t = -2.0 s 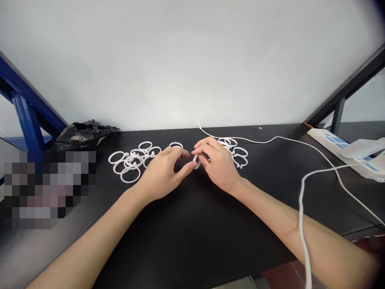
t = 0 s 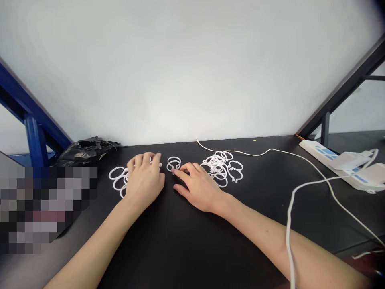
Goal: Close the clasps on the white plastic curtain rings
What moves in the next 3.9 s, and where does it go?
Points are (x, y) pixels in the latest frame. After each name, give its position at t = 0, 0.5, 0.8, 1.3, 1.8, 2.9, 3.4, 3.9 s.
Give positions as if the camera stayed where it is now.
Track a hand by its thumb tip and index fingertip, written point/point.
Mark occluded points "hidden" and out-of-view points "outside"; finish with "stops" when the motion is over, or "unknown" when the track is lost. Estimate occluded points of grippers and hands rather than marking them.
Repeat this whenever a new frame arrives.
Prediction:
white plastic curtain ring: (173, 167) (179, 175) (182, 172) (184, 165) (175, 175) (179, 174) (178, 173) hidden
left hand: (157, 169)/(160, 155) (170, 173)/(175, 174) (170, 169)/(172, 169) (180, 177)/(183, 159) (169, 168)/(175, 167) (184, 177)/(187, 167) (182, 177)/(185, 166) (149, 164)/(146, 153)
right hand: (177, 185)/(173, 171) (187, 177)/(185, 179) (190, 175)/(186, 173) (192, 171)/(188, 171) (182, 181)/(181, 177) (190, 170)/(184, 172) (188, 172)/(182, 169) (181, 182)/(172, 174)

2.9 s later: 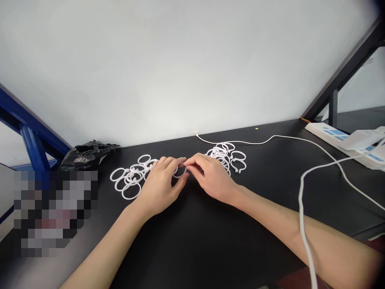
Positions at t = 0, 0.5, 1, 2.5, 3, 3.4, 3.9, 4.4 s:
white plastic curtain ring: (173, 158) (173, 158) (173, 158) (179, 176) hidden hidden hidden hidden
white plastic curtain ring: hidden hidden hidden hidden hidden (207, 155) (180, 172) (178, 169)
left hand: (185, 173)/(187, 162) (183, 172)/(185, 161) (148, 163)/(145, 152) (185, 177)/(179, 175) (166, 166)/(164, 158) (171, 168)/(173, 159) (183, 175)/(187, 159) (182, 172)/(180, 159)
right hand: (190, 165)/(184, 168) (189, 167)/(182, 164) (183, 178)/(173, 171) (189, 171)/(184, 171) (197, 157)/(194, 152) (210, 153)/(205, 153) (188, 170)/(182, 171) (188, 170)/(183, 165)

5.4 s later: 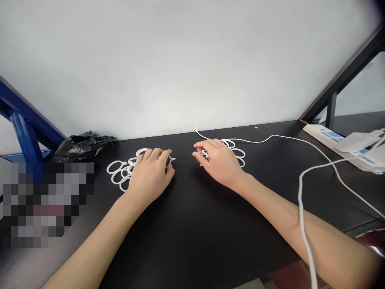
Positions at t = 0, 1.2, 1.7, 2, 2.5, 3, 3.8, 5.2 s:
white plastic curtain ring: hidden (185, 159) (183, 158) (182, 160) (181, 165) (181, 172) (186, 159) hidden
white plastic curtain ring: hidden hidden (179, 156) (178, 157) (181, 156) (179, 165) (169, 155) (167, 159)
left hand: (169, 163)/(170, 152) (183, 168)/(185, 167) (181, 166)/(182, 166) (181, 166)/(182, 166) (183, 170)/(181, 163) (184, 166)/(187, 162) (162, 157)/(170, 157) (173, 154)/(177, 151)
right hand: (195, 153)/(194, 148) (189, 168)/(182, 170) (189, 161)/(187, 159) (190, 160)/(188, 162) (189, 161)/(185, 163) (191, 165)/(184, 168) (195, 157)/(194, 161) (173, 168)/(177, 162)

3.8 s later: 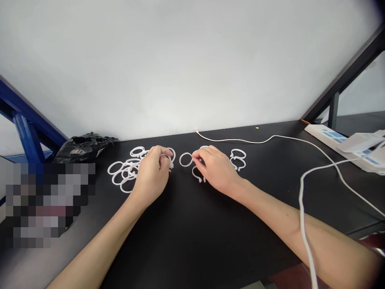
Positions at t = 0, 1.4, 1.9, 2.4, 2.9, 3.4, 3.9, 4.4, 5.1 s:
white plastic curtain ring: (186, 160) hidden (181, 153) (181, 151) (181, 160) (177, 161) (175, 159) hidden hidden
white plastic curtain ring: (169, 156) (168, 160) (168, 162) (189, 184) (189, 184) (189, 184) (189, 184) (183, 175) (177, 163)
left hand: (162, 158)/(170, 157) (173, 155)/(177, 152) (170, 158)/(177, 154) (181, 165)/(177, 141) (182, 165)/(186, 146) (182, 167)/(181, 154) (179, 164)/(177, 151) (166, 163)/(173, 149) (186, 170)/(183, 159)
right hand: (195, 158)/(194, 162) (173, 169)/(177, 163) (190, 160)/(185, 158) (192, 153)/(187, 152) (188, 150)/(188, 158) (187, 158)/(177, 157) (188, 155)/(180, 152) (182, 177)/(178, 180) (187, 156)/(177, 155)

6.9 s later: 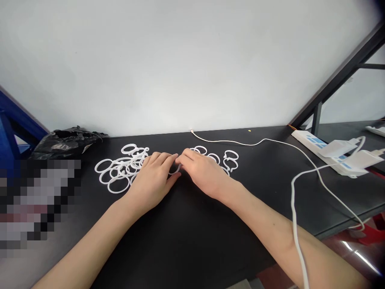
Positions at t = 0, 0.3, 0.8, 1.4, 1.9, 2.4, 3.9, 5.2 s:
white plastic curtain ring: hidden hidden hidden (188, 153) (173, 161) (172, 162) hidden hidden
left hand: (178, 171)/(179, 162) (176, 168)/(174, 158) (178, 168)/(174, 158) (148, 156)/(145, 146) (173, 167)/(176, 150) (172, 166)/(177, 157) (176, 168)/(176, 158) (151, 158)/(148, 147)
right hand: (186, 167)/(178, 167) (181, 160)/(173, 159) (182, 157)/(175, 157) (192, 158)/(192, 160) (182, 159)/(174, 157) (179, 159)/(177, 164) (187, 155)/(175, 156) (196, 156)/(201, 155)

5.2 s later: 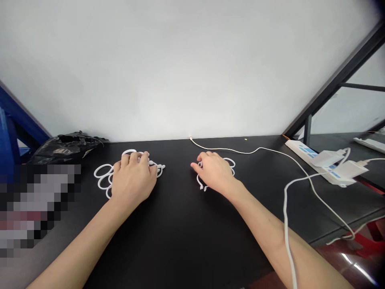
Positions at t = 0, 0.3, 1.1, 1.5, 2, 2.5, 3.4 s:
white plastic curtain ring: hidden (179, 164) (172, 167) (168, 169) (164, 170) (167, 166) (164, 170)
white plastic curtain ring: hidden (182, 168) (177, 170) (172, 173) (162, 183) (167, 177) (181, 166)
left hand: (150, 164)/(147, 153) (161, 165)/(162, 152) (166, 164)/(167, 166) (165, 162)/(166, 164) (162, 159)/(165, 160) (165, 160)/(167, 163) (164, 160)/(165, 164)
right hand: (194, 163)/(199, 162) (184, 172)/(175, 167) (184, 172)/(176, 163) (178, 171)/(173, 166) (167, 186)/(172, 176) (164, 186)/(176, 183) (184, 166)/(187, 170)

